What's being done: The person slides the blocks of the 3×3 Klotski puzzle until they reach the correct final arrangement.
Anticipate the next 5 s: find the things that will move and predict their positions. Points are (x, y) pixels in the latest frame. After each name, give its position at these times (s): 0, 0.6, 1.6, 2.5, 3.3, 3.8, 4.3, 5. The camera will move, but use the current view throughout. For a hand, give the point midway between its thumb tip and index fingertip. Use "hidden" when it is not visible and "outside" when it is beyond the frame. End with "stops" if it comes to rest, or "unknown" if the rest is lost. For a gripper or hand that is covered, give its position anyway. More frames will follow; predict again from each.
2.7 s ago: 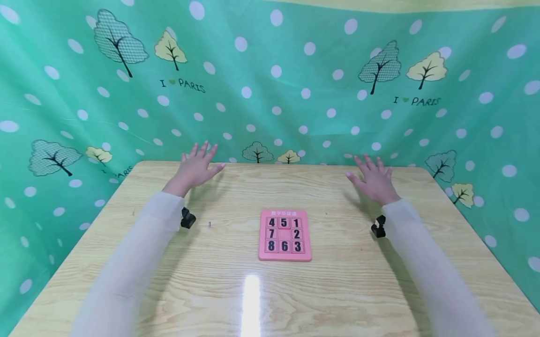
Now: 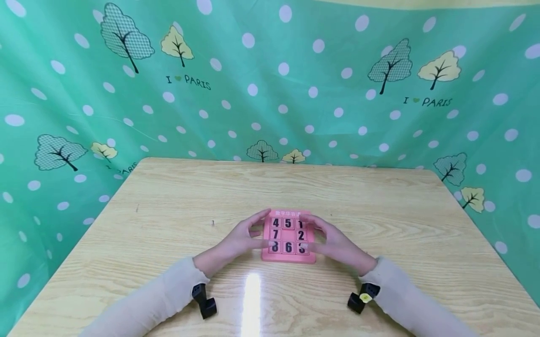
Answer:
pink number 5 tile: (289, 223) (289, 223) (288, 223) (288, 233) stops
right hand: (299, 232) (294, 227) (288, 224) (286, 233) (278, 225) (270, 222) (268, 222) (266, 221)

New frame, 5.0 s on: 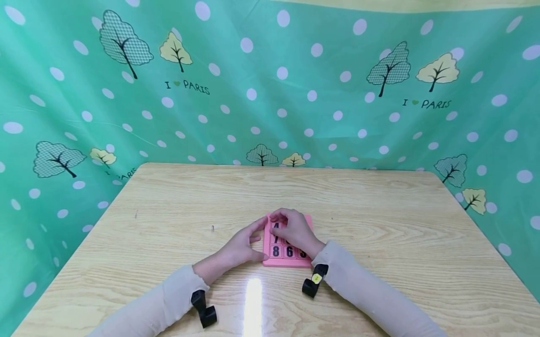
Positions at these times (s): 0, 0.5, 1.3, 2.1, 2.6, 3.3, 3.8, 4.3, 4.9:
pink number 4 tile: (277, 227) (277, 227) (286, 227) stops
pink number 7 tile: (276, 240) (276, 240) (276, 240) (276, 240) (276, 239) (276, 239) (276, 239) (276, 236) (276, 228)
right hand: (266, 225) (267, 226) (277, 226) (276, 233) (272, 241) (273, 240) (273, 239) (275, 236) (275, 228)

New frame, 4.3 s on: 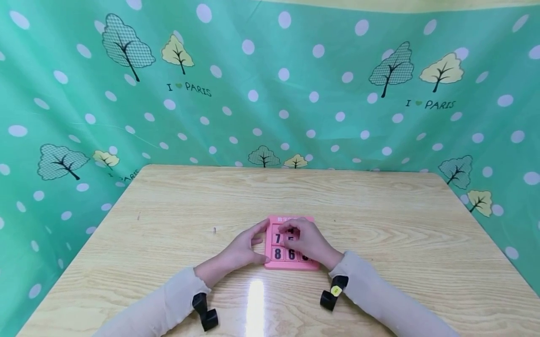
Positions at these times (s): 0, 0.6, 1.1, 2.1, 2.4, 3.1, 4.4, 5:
pink number 8 tile: (278, 254) (278, 254) (278, 254) (278, 254) (278, 254) (278, 253) (278, 241) (278, 241)
right hand: (277, 238) (277, 230) (277, 228) (282, 252) (281, 254) (279, 255) (277, 241) (283, 244)

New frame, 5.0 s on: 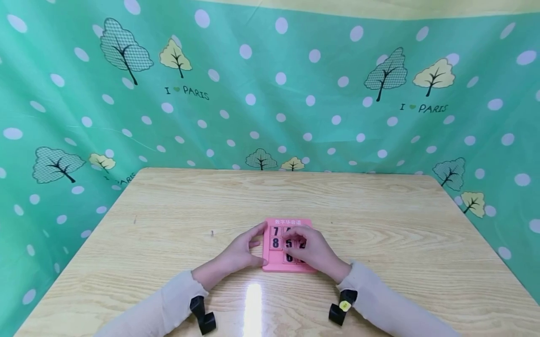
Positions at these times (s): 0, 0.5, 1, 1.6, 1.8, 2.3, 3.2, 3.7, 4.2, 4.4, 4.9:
pink number 6 tile: (289, 257) (289, 257) (289, 256) (289, 256) (288, 256) (284, 256) (276, 256) stops
right hand: (281, 246) (290, 256) (294, 257) (294, 259) (294, 259) (289, 260) (280, 259) (279, 259) (294, 258) (298, 259) (300, 259)

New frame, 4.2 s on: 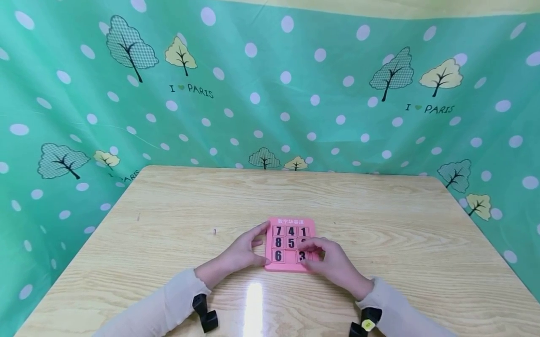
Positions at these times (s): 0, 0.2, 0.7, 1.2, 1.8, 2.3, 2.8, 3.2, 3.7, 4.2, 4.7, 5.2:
pink number 2 tile: (304, 242) (304, 242) (304, 242) (304, 242) (304, 242) (304, 242) (304, 242) (304, 244) (304, 244) (304, 244) (304, 248) (305, 254)
right hand: (297, 258) (301, 259) (303, 259) (305, 260) (301, 259) (296, 259) (298, 253) (306, 244) (308, 245) (308, 246) (307, 249) (308, 255)

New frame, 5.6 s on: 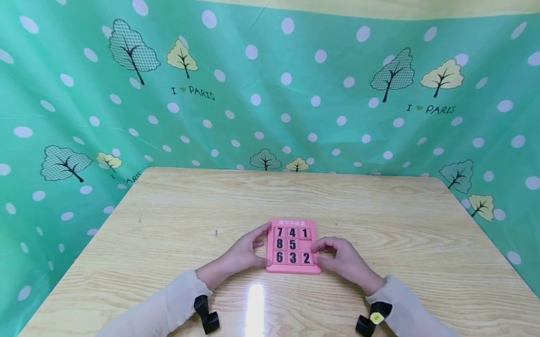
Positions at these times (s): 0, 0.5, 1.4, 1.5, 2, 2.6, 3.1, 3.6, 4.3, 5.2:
pink number 1 tile: (305, 233) (305, 233) (304, 233) (304, 233) (305, 236) (306, 244) (306, 246) (306, 246) (306, 246) hidden
right hand: (310, 257) (310, 245) (309, 233) (309, 234) (309, 238) (309, 245) (309, 245) (306, 244) (296, 237) (283, 233)

